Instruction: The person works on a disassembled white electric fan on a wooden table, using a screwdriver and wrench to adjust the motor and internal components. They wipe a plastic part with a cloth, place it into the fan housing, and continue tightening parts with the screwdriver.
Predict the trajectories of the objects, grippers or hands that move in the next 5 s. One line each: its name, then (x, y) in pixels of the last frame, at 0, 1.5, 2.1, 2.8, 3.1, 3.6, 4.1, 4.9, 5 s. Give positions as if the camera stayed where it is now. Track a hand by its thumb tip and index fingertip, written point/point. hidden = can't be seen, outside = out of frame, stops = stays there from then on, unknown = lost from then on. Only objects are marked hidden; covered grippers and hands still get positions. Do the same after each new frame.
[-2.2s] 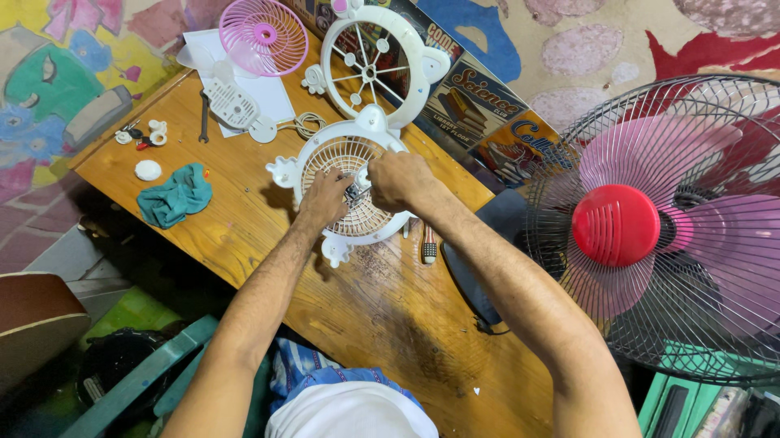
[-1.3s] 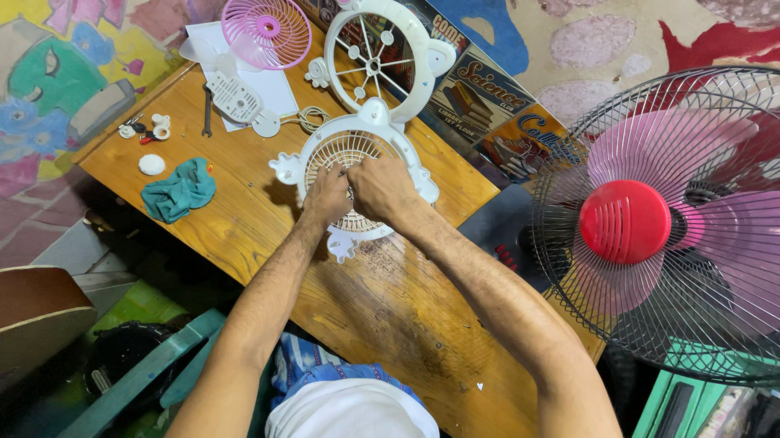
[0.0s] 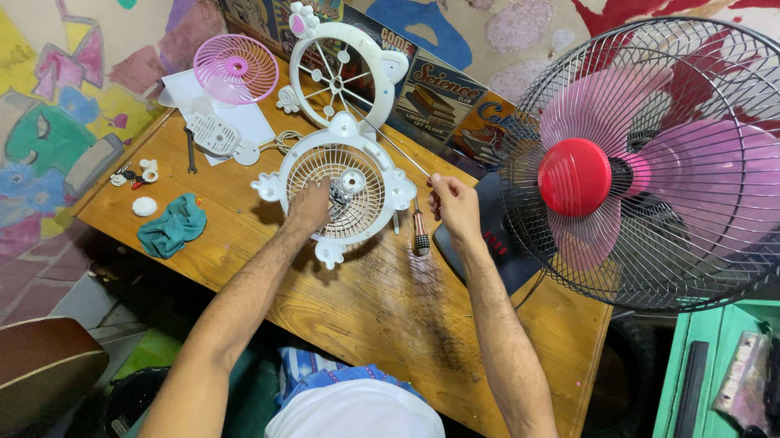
long red-handled screwdriver: (417, 167) (366, 158) (368, 153) (343, 171) (348, 170) (344, 168) (347, 168) (358, 165) (363, 166)
left hand: (323, 214)/(323, 185) (308, 209)/(314, 209) (295, 213)/(300, 208) (304, 201)/(306, 194) stops
right hand: (434, 176)/(428, 187) (381, 182)/(373, 182) (381, 181)/(375, 176) (367, 191)/(367, 184) (371, 187)/(371, 181) (373, 187)/(372, 182) (374, 188)/(373, 183) (384, 184)/(383, 179) (387, 186)/(386, 179)

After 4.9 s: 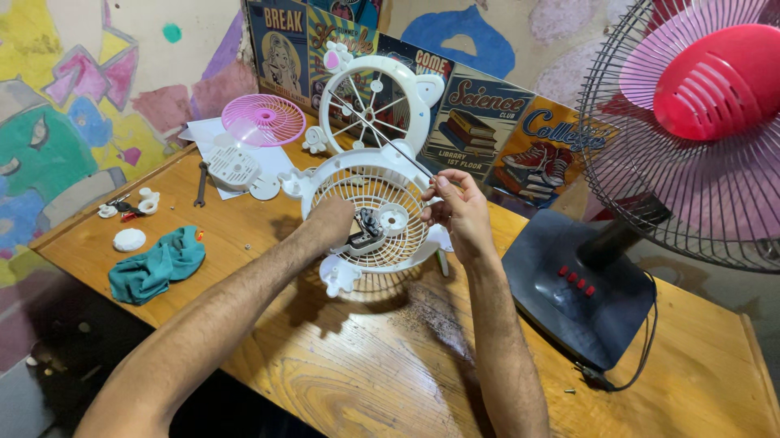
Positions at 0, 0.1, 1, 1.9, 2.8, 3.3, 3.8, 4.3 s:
long red-handled screwdriver: (408, 159) (414, 159) (510, 209) (497, 322) (494, 316) (503, 308) (512, 300) (512, 300)
teal cloth: (156, 265) (156, 265) (156, 265) (156, 265) (156, 265) (156, 265) (156, 265) (203, 261)
left hand: (337, 229)/(340, 225) (337, 231)/(340, 226) (446, 289)/(436, 276) (474, 333)/(467, 322) (472, 333)/(468, 323) (394, 288)/(388, 279) (237, 223)/(230, 215) (197, 272)/(198, 243)
right hand: (444, 179)/(440, 177) (447, 180)/(443, 177) (530, 233)/(525, 227) (498, 330)/(505, 314) (492, 328)/(502, 314) (396, 266)/(399, 245) (264, 206)/(259, 182) (247, 190)/(247, 153)

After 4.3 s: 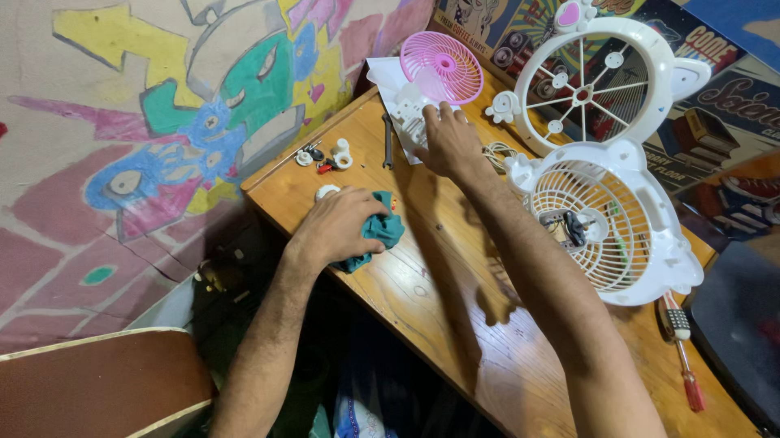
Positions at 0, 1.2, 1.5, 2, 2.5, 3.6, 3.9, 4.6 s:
teal cloth: (375, 231) (419, 107) (456, 143) (483, 145) (510, 101) (493, 169) (448, 177) (477, 89)
white vented plastic motor cover: (417, 125) (448, 75) (457, 97) (502, 115) (505, 135) (502, 94) (505, 115) (481, 164)
left hand: (382, 249)/(385, 215) (434, 127)/(443, 138) (482, 190)/(467, 168) (480, 160)/(476, 162) (498, 138)/(491, 134) (517, 205)/(511, 183) (476, 176)/(463, 158) (501, 126)/(499, 111)
right hand: (417, 155)/(430, 112) (465, 101)/(455, 87) (504, 108)/(463, 115) (551, 111)/(504, 116) (548, 111)/(499, 117) (528, 119)/(504, 106) (526, 122)/(518, 99) (534, 122)/(487, 118)

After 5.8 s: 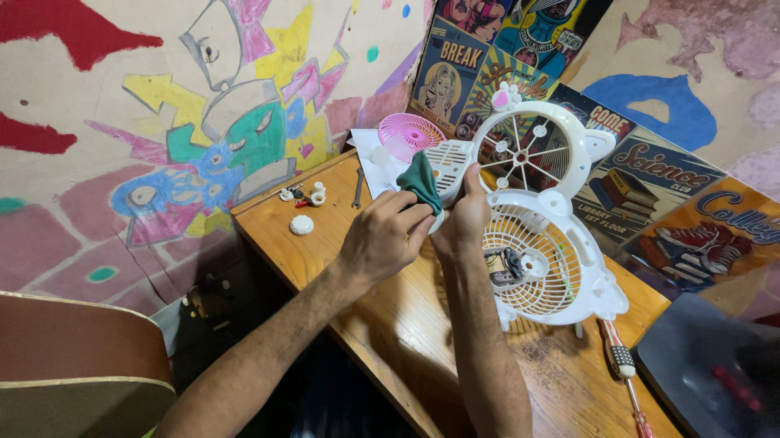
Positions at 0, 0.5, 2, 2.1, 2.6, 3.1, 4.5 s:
teal cloth: (419, 183) (387, 238) (366, 256) (364, 253) (351, 262) stops
white vented plastic motor cover: (447, 173) (436, 175) (434, 176) (432, 176) (408, 182) (406, 196) (522, 263)
left hand: (431, 221)/(428, 213) (399, 199)/(397, 196) (359, 273)/(365, 241) (364, 267)/(366, 235) (367, 173)/(379, 166) (385, 184)/(392, 179) (500, 294)/(512, 235)
right hand: (478, 166)/(451, 152) (479, 165)/(450, 150) (447, 163)/(441, 153) (445, 161)/(439, 153) (417, 171)/(413, 162) (398, 190)/(417, 176) (538, 292)/(524, 237)

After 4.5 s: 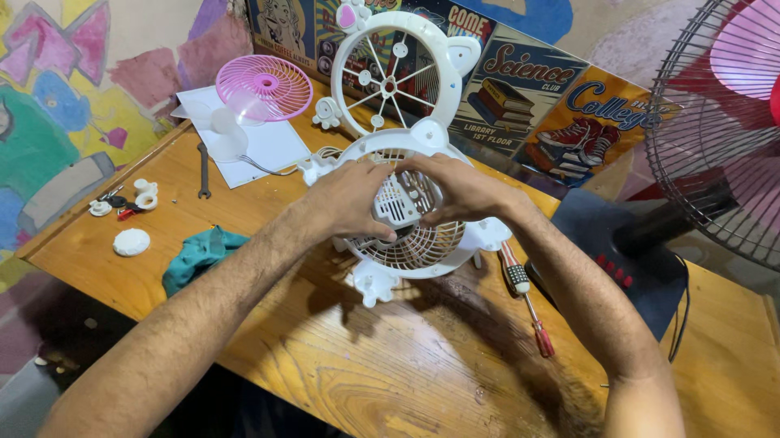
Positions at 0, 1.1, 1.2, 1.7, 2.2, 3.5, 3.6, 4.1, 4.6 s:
white vented plastic motor cover: (402, 200) (398, 213) (398, 214) (402, 214) stops
left hand: (388, 240)/(388, 170) (389, 245)/(366, 213) (388, 246)/(367, 217) (393, 244)/(369, 220) (386, 243)/(374, 221) (398, 256)/(377, 204) (393, 257)/(382, 199) stops
right hand: (424, 227)/(396, 171) (415, 239)/(384, 187) (415, 238)/(383, 187) (419, 237)/(383, 187) (428, 231)/(394, 189) (435, 227)/(418, 207) (435, 229)/(414, 206) (432, 234)/(424, 216) (432, 237)/(428, 218)

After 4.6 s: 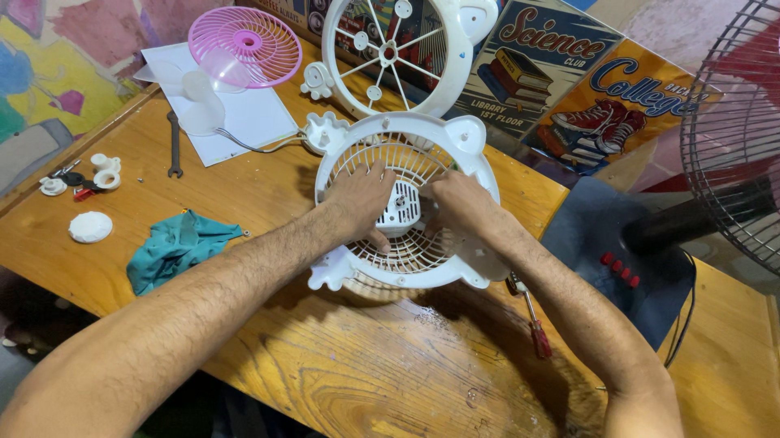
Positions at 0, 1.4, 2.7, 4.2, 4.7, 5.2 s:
left hand: (382, 254)/(381, 182) (378, 243)/(388, 176) (359, 233)/(386, 186) (364, 227)/(384, 178) (361, 189)/(371, 180) (374, 186)/(372, 180)
right hand: (431, 229)/(427, 207) (424, 236)/(427, 213) (398, 240)/(399, 178) (400, 238)/(411, 190) (393, 236)/(393, 169) (393, 238)/(401, 176)

